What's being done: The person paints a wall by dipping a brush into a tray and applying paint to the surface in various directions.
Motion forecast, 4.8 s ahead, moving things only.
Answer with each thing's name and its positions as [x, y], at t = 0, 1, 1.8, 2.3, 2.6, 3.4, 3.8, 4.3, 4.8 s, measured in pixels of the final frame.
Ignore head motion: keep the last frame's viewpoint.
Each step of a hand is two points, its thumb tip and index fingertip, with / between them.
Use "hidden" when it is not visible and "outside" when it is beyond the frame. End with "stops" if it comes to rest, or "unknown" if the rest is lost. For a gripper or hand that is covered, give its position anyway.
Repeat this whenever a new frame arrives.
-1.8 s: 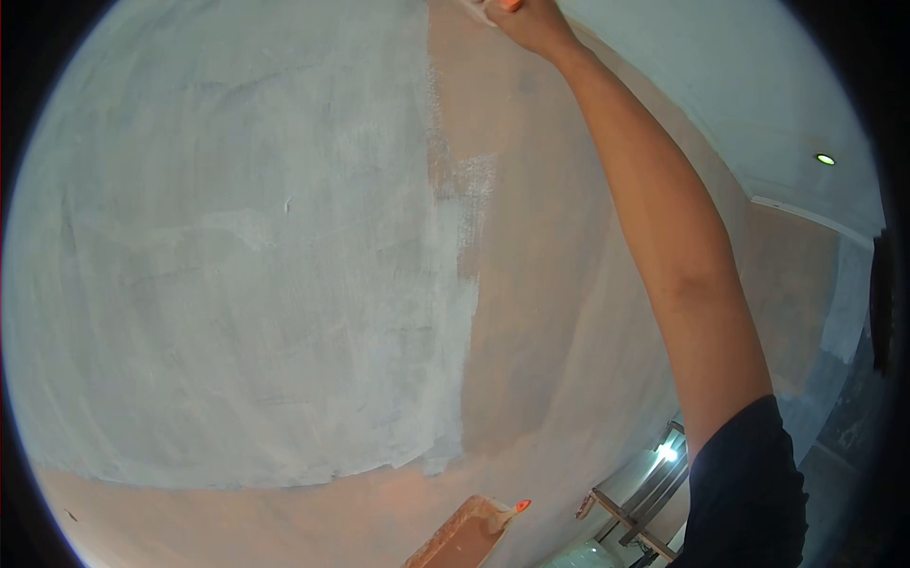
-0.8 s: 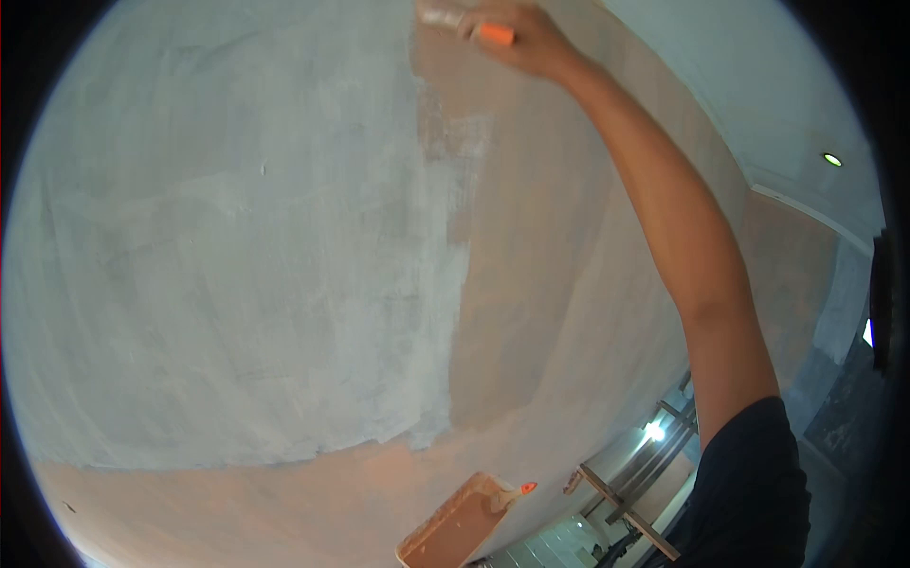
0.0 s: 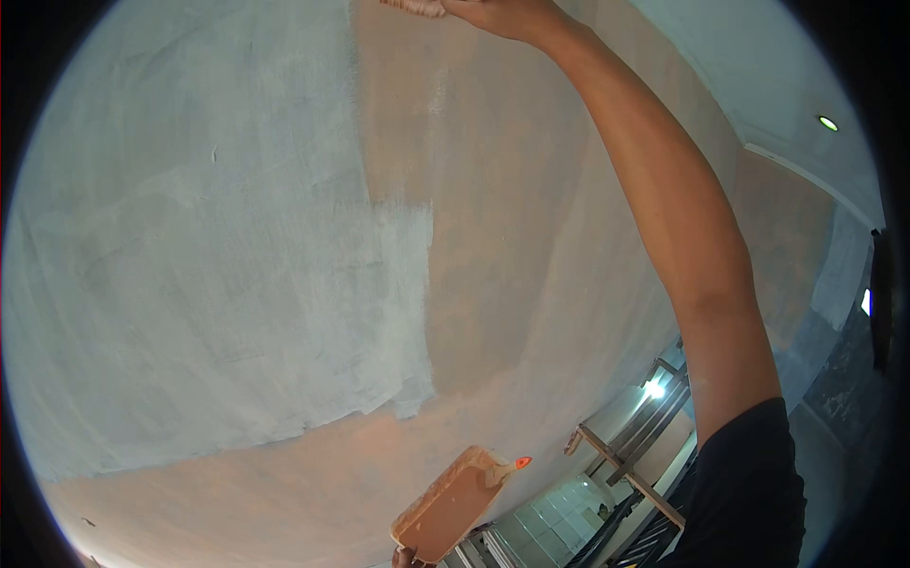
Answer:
wide paint brush with orange-tipped handle: [422, 7] [450, 57] [467, 49] [504, 68] [429, 164] [403, 235] [409, 300] [413, 331] [432, 237]
right hand: outside [446, 57]/[439, 53] [484, 47]/[478, 45] [528, 48]/[522, 41] [462, 163]/[456, 158] [422, 272]/[415, 270] [432, 321]/[422, 319] [430, 355]/[425, 353] [439, 245]/[437, 240]

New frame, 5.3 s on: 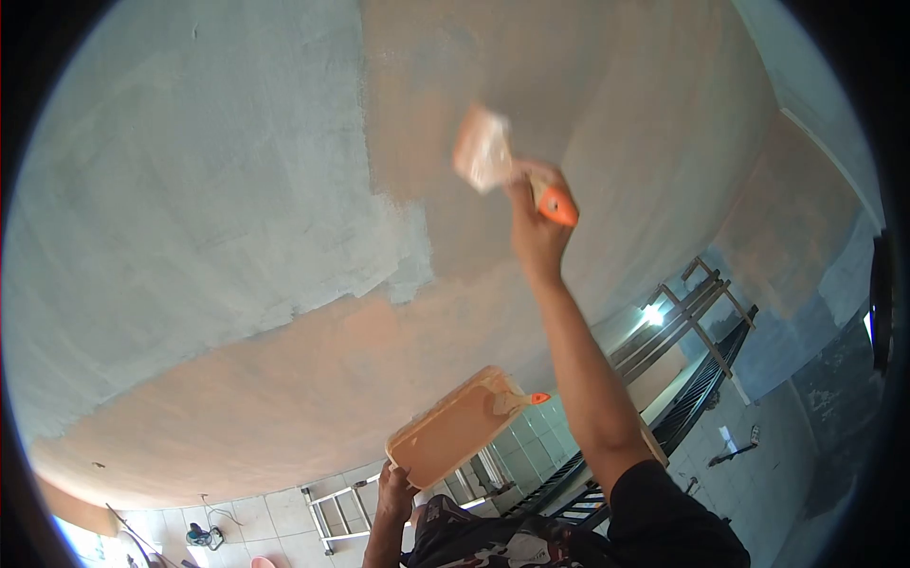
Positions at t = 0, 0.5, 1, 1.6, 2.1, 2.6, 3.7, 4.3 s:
wide paint brush with orange-tipped handle: [499, 162] [418, 305] [421, 146] [392, 209] [410, 317] [413, 278] [451, 414] [480, 403]
rectangular plastic paint tray: [455, 427] [452, 431] [441, 437] [438, 439] [430, 446] [432, 446] [434, 427] [431, 416]
left hand: [403, 467]/[407, 452] [400, 473]/[402, 456] [390, 475]/[395, 461] [390, 475]/[390, 460] [385, 481]/[385, 470] [385, 479]/[384, 467] [411, 462]/[390, 443] [391, 454]/[393, 446]
right hand: [515, 179]/[515, 170] [439, 327]/[437, 324] [446, 198]/[437, 198] [420, 237]/[407, 236] [425, 343]/[425, 341] [435, 303]/[425, 295] [449, 403]/[453, 404] [518, 403]/[507, 399]

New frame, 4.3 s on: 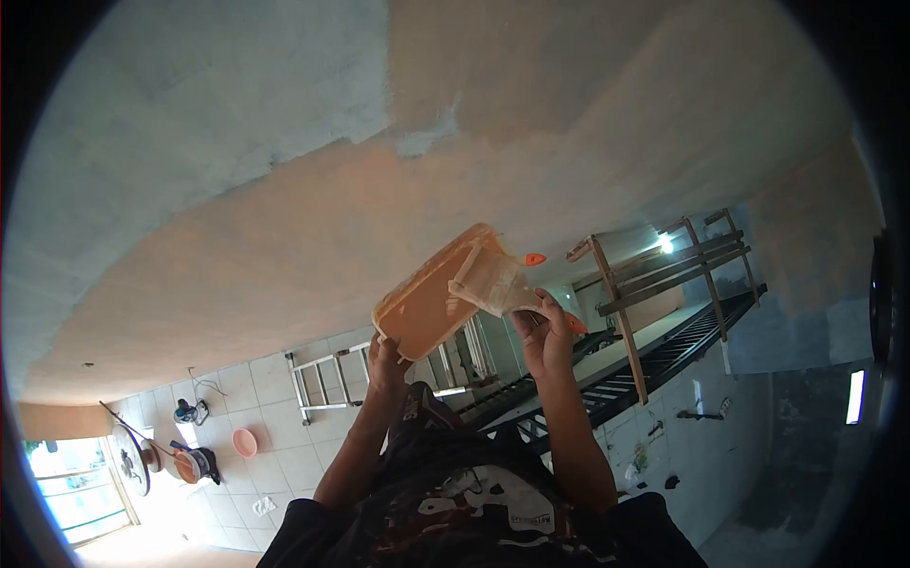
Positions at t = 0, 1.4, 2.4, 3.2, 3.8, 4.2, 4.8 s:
wide paint brush with orange-tipped handle: [505, 288] [513, 78] [455, 190] [426, 205] [450, 142] [415, 150] [404, 197]
rectangular plastic paint tray: [444, 294] [394, 312] [390, 327] [383, 336] [384, 334] [382, 336] [376, 337]
left hand: [391, 335]/[394, 323] [349, 358]/[356, 348] [346, 369]/[352, 359] [343, 377]/[348, 365] [340, 377]/[345, 368] stops
right hand: [549, 298]/[537, 290] [538, 109]/[537, 102] [470, 199]/[470, 195] [438, 209]/[439, 207] [475, 165]/[474, 161] [443, 150]/[442, 147] [422, 195]/[423, 194]

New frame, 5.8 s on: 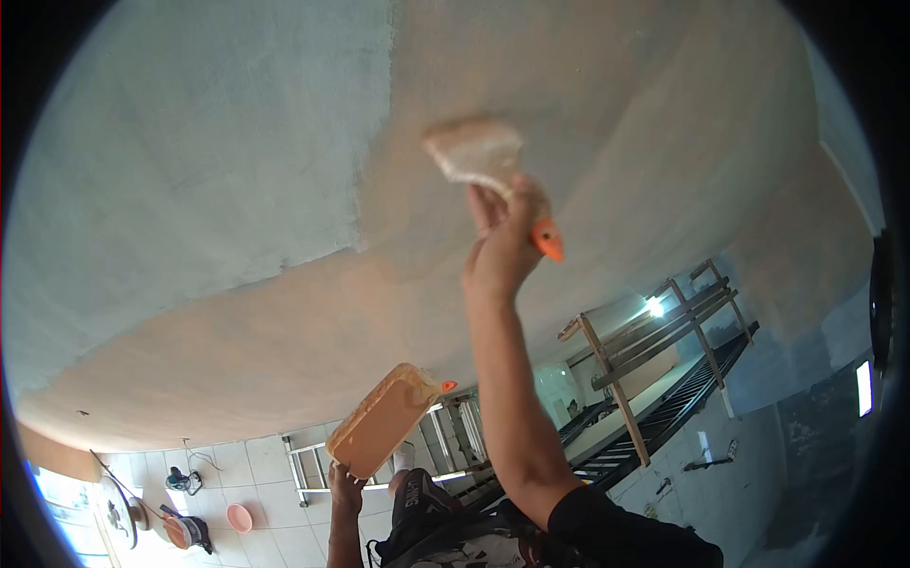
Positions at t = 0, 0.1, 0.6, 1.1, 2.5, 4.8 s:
wide paint brush with orange-tipped handle: [486, 165] [507, 144] [509, 242] [552, 195] outside hidden
rectangular plastic paint tray: [382, 420] [384, 421] [380, 420] [384, 421] [404, 403] hidden
right hand: [517, 186]/[512, 180] [540, 181]/[535, 172] [531, 235]/[526, 234] [576, 220]/[571, 216] [710, 16]/[685, 10] unknown

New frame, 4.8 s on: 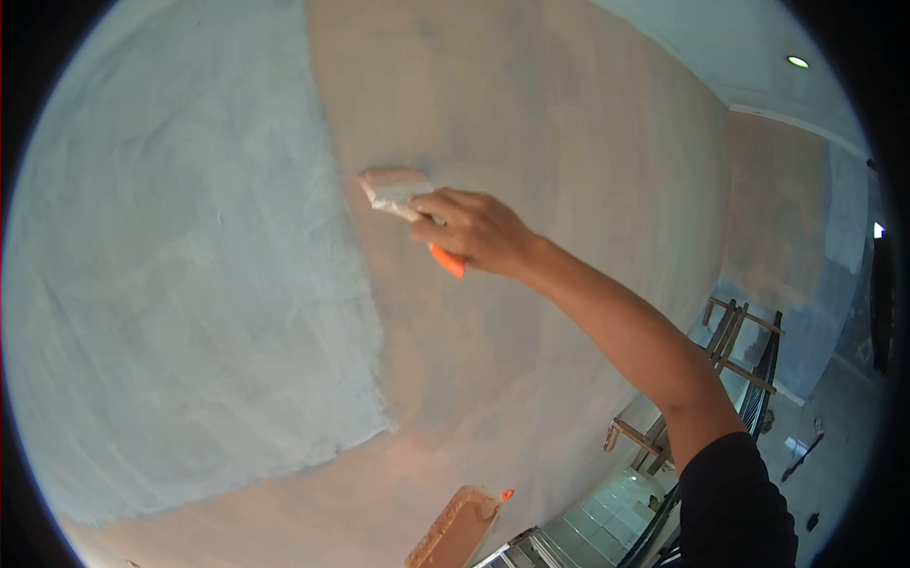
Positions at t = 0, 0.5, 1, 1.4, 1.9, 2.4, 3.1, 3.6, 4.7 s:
wide paint brush with orange-tipped handle: hidden hidden [534, 393] [654, 502] [650, 537] [643, 527] [642, 540] [605, 537] [685, 547]
rectangular plastic paint tray: hidden hidden [458, 528] [483, 520] [515, 512] [513, 513] [523, 505] [546, 510] [586, 508]

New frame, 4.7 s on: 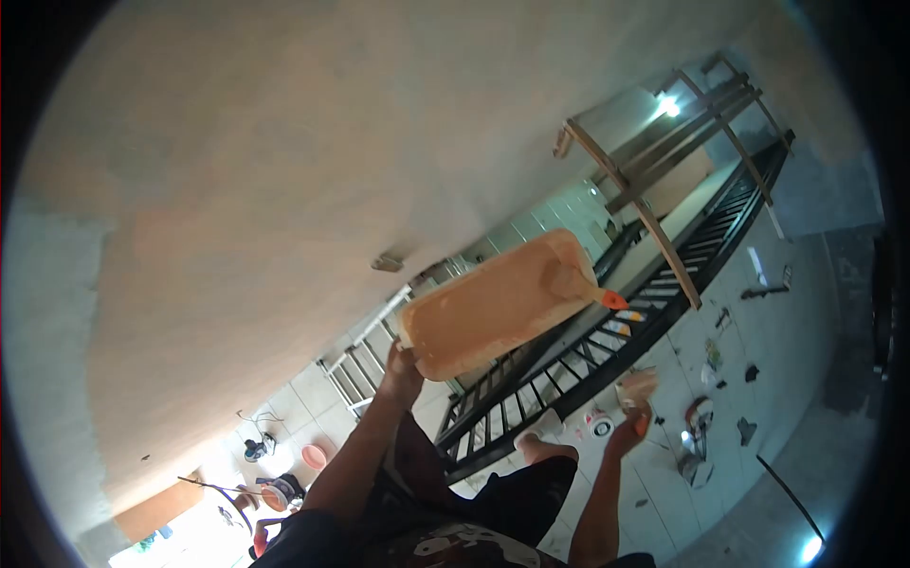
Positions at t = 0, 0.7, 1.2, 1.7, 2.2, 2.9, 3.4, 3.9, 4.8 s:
wide paint brush with orange-tipped handle: [637, 389] [506, 324] [460, 303] [444, 315] [425, 316] [403, 314] [408, 336] [394, 308] [360, 308]
rectangular plastic paint tray: [496, 304] [453, 287] [444, 311] [432, 314] [412, 307] [408, 316] [406, 316] [383, 299] [365, 301]
left hand: [413, 349]/[430, 323] [367, 348]/[380, 306] [360, 368]/[371, 320] [349, 372]/[361, 326] [333, 370]/[347, 327] [334, 373]/[336, 318] [334, 370]/[338, 318] [319, 364]/[321, 315] [309, 366]/[310, 318]
right hand: [635, 406]/[639, 400] [545, 340]/[530, 323] [446, 290]/[464, 297] [427, 298]/[451, 305] [437, 289]/[439, 304] [394, 294]/[419, 300] [412, 302]/[420, 318] [391, 290]/[407, 300] [351, 296]/[377, 307]

